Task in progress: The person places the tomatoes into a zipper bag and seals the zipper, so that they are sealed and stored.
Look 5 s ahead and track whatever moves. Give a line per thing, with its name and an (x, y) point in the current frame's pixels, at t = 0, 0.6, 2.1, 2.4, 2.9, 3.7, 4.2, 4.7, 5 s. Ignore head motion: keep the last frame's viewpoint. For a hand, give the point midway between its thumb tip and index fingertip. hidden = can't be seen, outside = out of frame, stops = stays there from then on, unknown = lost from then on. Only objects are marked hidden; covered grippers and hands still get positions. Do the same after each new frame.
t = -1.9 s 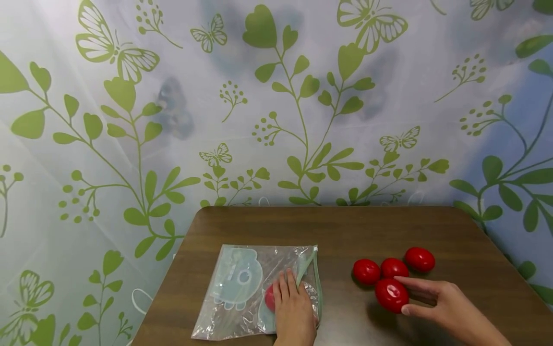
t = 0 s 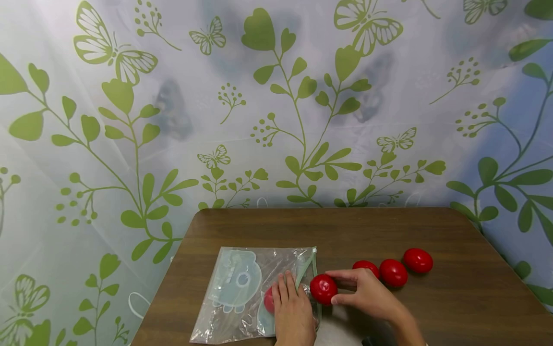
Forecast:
red tomato: (324, 289) (314, 296) (305, 294) (303, 295) hidden hidden hidden hidden hidden
left hand: (312, 305) (312, 305) (311, 304) (310, 301) (306, 295) (308, 296) (311, 299) stops
right hand: (332, 287) (320, 294) (309, 298) (307, 296) (303, 295) (308, 296) (321, 295) (350, 295) (370, 300)

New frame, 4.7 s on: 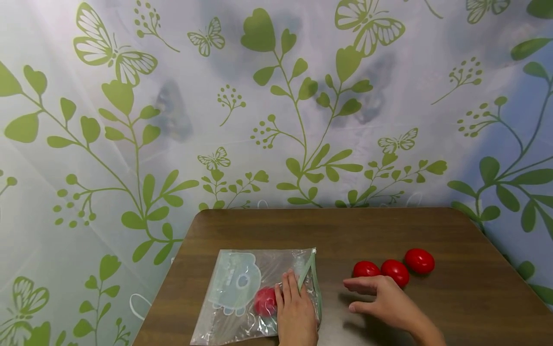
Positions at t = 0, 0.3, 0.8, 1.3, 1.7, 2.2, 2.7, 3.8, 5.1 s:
red tomato: (419, 260) (419, 260) (419, 260) (419, 260) (419, 260) (419, 260) (419, 260) (420, 260) (428, 273)
right hand: (351, 297) (372, 302) (407, 304) (434, 299) (450, 293) (459, 286) (449, 274) (431, 261) (438, 272)

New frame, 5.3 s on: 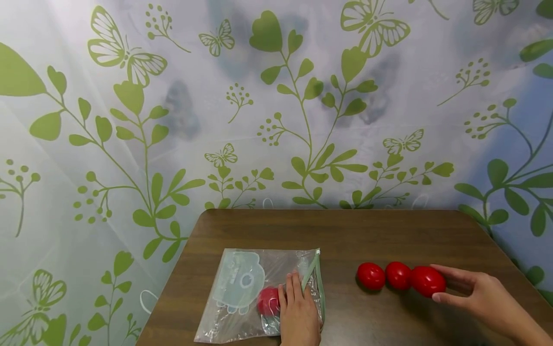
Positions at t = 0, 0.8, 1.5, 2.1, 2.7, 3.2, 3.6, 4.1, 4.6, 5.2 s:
red tomato: (428, 282) (384, 291) (345, 283) (326, 280) (312, 277) (313, 278) (307, 274) (302, 274) (293, 275) (290, 275)
left hand: (317, 306) (315, 305) (316, 305) (317, 307) (315, 302) (316, 303) (316, 302) (312, 298) stops
right hand: (438, 281) (395, 291) (351, 284) (332, 281) (317, 278) (321, 276) (317, 275) (313, 276) (308, 279) (311, 282)

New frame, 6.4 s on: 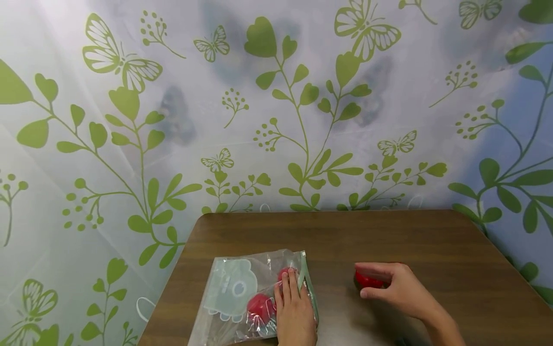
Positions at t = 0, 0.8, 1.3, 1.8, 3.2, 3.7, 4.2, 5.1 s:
right hand: (363, 279) (410, 285) (431, 285) (431, 282) (411, 278) (409, 276) (408, 277) (416, 280)

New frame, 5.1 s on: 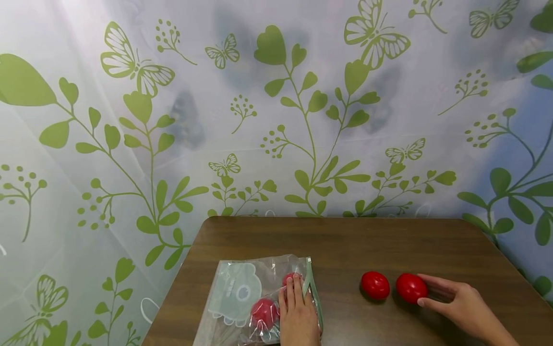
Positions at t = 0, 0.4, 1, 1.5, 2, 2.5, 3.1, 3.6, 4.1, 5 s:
red tomato: (411, 288) (407, 290) (389, 293) (366, 290) (343, 290) (325, 292) (318, 292) (314, 291) (311, 291) (307, 290)
right hand: (424, 290) (420, 291) (400, 294) (376, 291) (351, 289) (332, 291) (324, 292) (319, 293) stops

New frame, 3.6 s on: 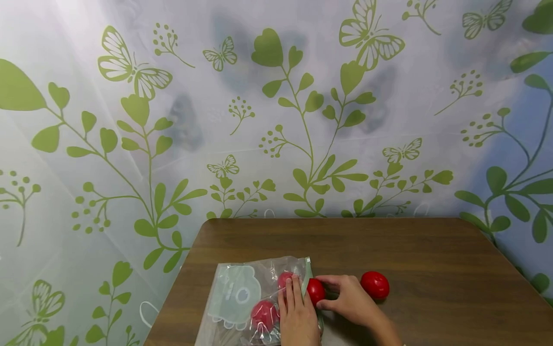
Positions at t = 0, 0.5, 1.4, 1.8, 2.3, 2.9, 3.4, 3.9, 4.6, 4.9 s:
red tomato: (314, 291) (310, 291) (306, 290) stops
right hand: (319, 293) (316, 294) (315, 292) (310, 290) (314, 292) (339, 284) (361, 281) (385, 289) (416, 293) (415, 291)

